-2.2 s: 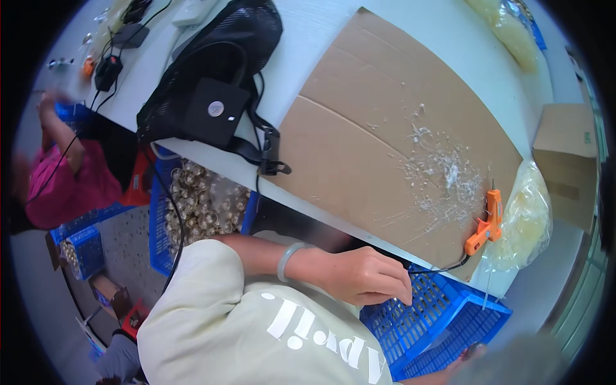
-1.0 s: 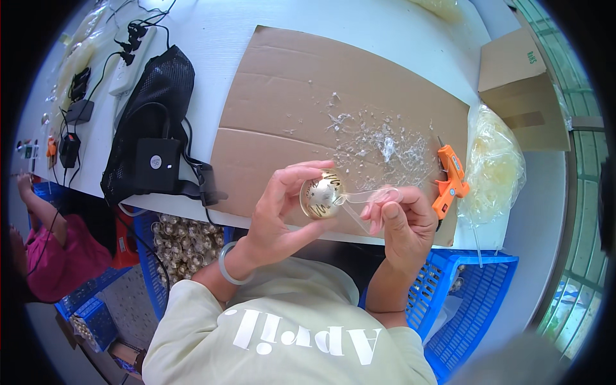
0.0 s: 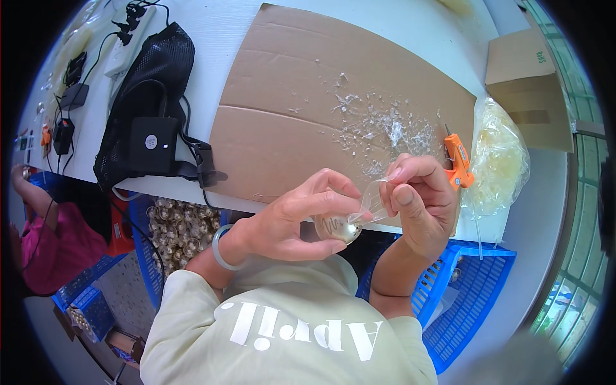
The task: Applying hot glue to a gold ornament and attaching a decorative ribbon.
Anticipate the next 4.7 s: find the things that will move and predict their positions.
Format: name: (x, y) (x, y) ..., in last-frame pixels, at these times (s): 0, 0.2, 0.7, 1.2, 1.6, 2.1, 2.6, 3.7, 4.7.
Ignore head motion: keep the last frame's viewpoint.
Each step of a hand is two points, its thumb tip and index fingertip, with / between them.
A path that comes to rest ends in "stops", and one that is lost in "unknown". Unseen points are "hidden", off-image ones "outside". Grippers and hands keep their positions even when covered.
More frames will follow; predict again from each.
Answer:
gold ball ornament with hanging loop: (338, 224) (336, 223) (335, 226) (340, 247) (341, 241) (340, 245) (341, 245) (328, 159) (330, 182)
orange hot glue gun: (459, 165) (459, 165) (459, 165) (459, 165) (459, 165) (459, 165) (459, 165) (488, 174) (405, 199)
left hand: (337, 245)/(365, 211) (341, 246)/(358, 211) (332, 240)/(344, 205) (328, 256)/(351, 227) (330, 255)/(351, 224) (330, 274)/(351, 230) (334, 278)/(353, 235) (333, 178)/(326, 135) (335, 207)/(336, 159)
right hand: (404, 193)/(394, 176) (411, 196)/(400, 178) (402, 191)/(413, 161) (387, 177)/(397, 158) (394, 178)/(404, 157) (382, 168)/(388, 150) (350, 177)/(355, 166) (462, 181)/(469, 171) (402, 228)/(397, 206)

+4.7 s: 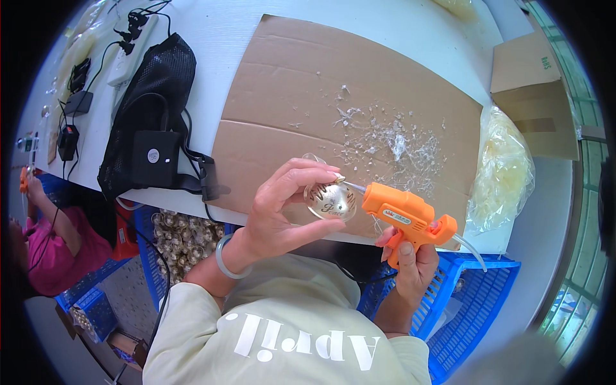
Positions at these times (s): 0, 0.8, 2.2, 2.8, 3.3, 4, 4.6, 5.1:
gold ball ornament with hanging loop: (331, 199) (328, 201) (326, 198) (328, 201) (328, 201) (328, 195) (328, 190) (292, 181)
orange hot glue gun: (406, 218) (402, 217) (414, 224) (464, 187) stops
left hand: (336, 224)/(337, 176) (335, 225)/(334, 178) (330, 229)/(326, 180) stops
right hand: (404, 244)/(399, 222) (401, 244)/(397, 221) (420, 249)/(421, 224) (484, 217)/(480, 214) (500, 193)/(507, 188) (498, 246)/(500, 242) (513, 215)/(521, 220) (350, 162)/(356, 150)

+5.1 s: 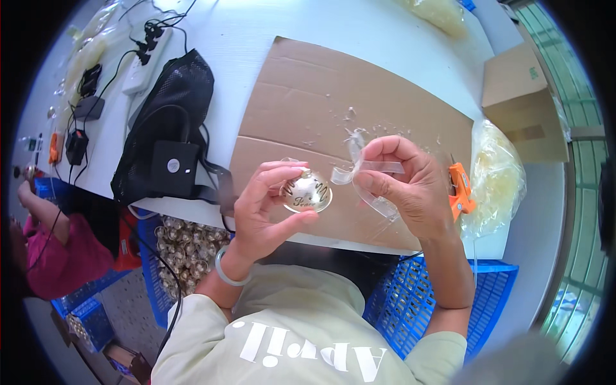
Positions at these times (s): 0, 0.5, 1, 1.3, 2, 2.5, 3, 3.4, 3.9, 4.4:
gold ball ornament with hanging loop: (306, 192) (312, 197) (316, 204) (316, 209) (315, 209) (314, 208) (313, 205) (310, 207) stops
sheer ribbon bow: (360, 171) (328, 199) (326, 198) (327, 199) (327, 197) (324, 195) (322, 194) (319, 195) (321, 197) (312, 193)
left hand: (314, 216)/(301, 169) (325, 219)/(313, 177) (330, 227)/(319, 189) (328, 229)/(319, 191) (329, 232)/(320, 189) (326, 233)/(317, 188) (326, 233)/(315, 186) (325, 233)/(313, 187) (325, 232)/(313, 190) (321, 231)/(309, 186)
right hand: (359, 173)/(363, 163) (339, 204)/(341, 197) (333, 205)/(339, 196) (331, 206)/(337, 201) (344, 219)/(330, 205) (342, 217)/(326, 205) (342, 215)/(327, 202) (336, 214)/(322, 200) stops

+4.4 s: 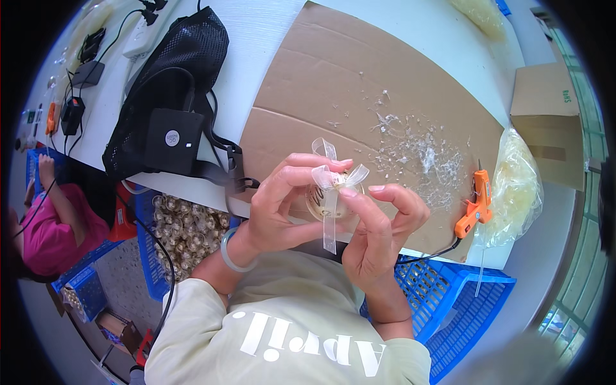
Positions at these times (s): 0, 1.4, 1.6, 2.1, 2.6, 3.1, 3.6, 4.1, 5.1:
gold ball ornament with hanging loop: (329, 199) (335, 200) (336, 202) (275, 275) hidden hidden hidden hidden hidden
sheer ribbon bow: (337, 185) (347, 184) (348, 183) (286, 268) hidden hidden hidden hidden hidden
gold ball ornament with hanging loop: hidden hidden hidden hidden hidden hidden hidden (471, 309) (343, 204)
left hand: (340, 229)/(336, 178) (349, 227)/(340, 181) (346, 226)/(339, 183) (274, 301)/(270, 244) (185, 246)/(178, 234) (291, 260)/(285, 260) (331, 274)/(328, 272) (348, 283)/(348, 280) (336, 215)/(353, 159)
right hand: (363, 213)/(344, 196) (375, 211)/(350, 194) (377, 209)/(348, 194) (444, 232)/(452, 222) (489, 259)/(490, 244) (449, 286)/(447, 284) (455, 268)/(457, 265) (481, 306)/(475, 304) (385, 237)/(413, 190)

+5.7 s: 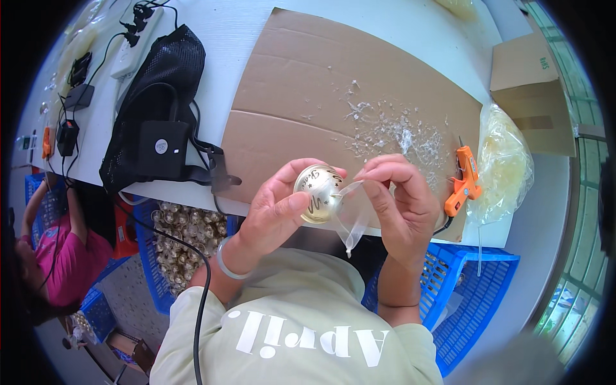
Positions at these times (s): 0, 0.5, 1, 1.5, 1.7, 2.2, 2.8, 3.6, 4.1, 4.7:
gold ball ornament with hanging loop: (319, 193) (314, 195) (326, 213) (325, 218) (319, 216) (314, 214) stops
left hand: (301, 191)/(326, 155) (312, 210)/(316, 161) (335, 238)/(344, 184) (330, 245)/(344, 195) (331, 246)/(338, 197) (332, 241)/(325, 193) (334, 241)/(315, 191) (338, 244)/(316, 198) (338, 241)/(319, 192) (337, 239)/(319, 191)
right hand: (362, 191)/(366, 165) (395, 188)/(403, 175) (406, 178)/(408, 167) (389, 175)/(394, 157) (382, 172)/(388, 154) (379, 146)/(376, 130) (358, 138)/(356, 121) (366, 138)/(368, 120) (368, 154)/(368, 138) (366, 134)/(365, 117)

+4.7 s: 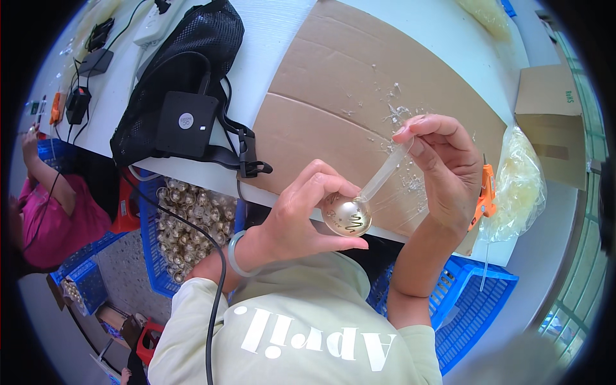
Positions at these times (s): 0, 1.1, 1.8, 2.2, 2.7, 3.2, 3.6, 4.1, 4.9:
orange hot glue gun: (486, 196) (486, 196) (487, 197) (504, 209) (446, 213) (425, 202) (420, 201) stops
gold ball ornament with hanging loop: (346, 214) (350, 222) (346, 209) (349, 193) (344, 184) stops
left hand: (362, 241)/(354, 190) (366, 252)/(360, 199) (359, 239)/(351, 189) (360, 223)/(352, 172) (354, 212)/(346, 162) (357, 214)/(347, 163) (359, 215)/(344, 164) (363, 217)/(346, 164) unknown
right hand: (412, 141)/(415, 124) (384, 132)/(380, 118) (477, 212)/(485, 218) (479, 218)/(486, 211) (429, 250)/(435, 213) (412, 237)/(412, 208) (411, 234)/(408, 211) stops

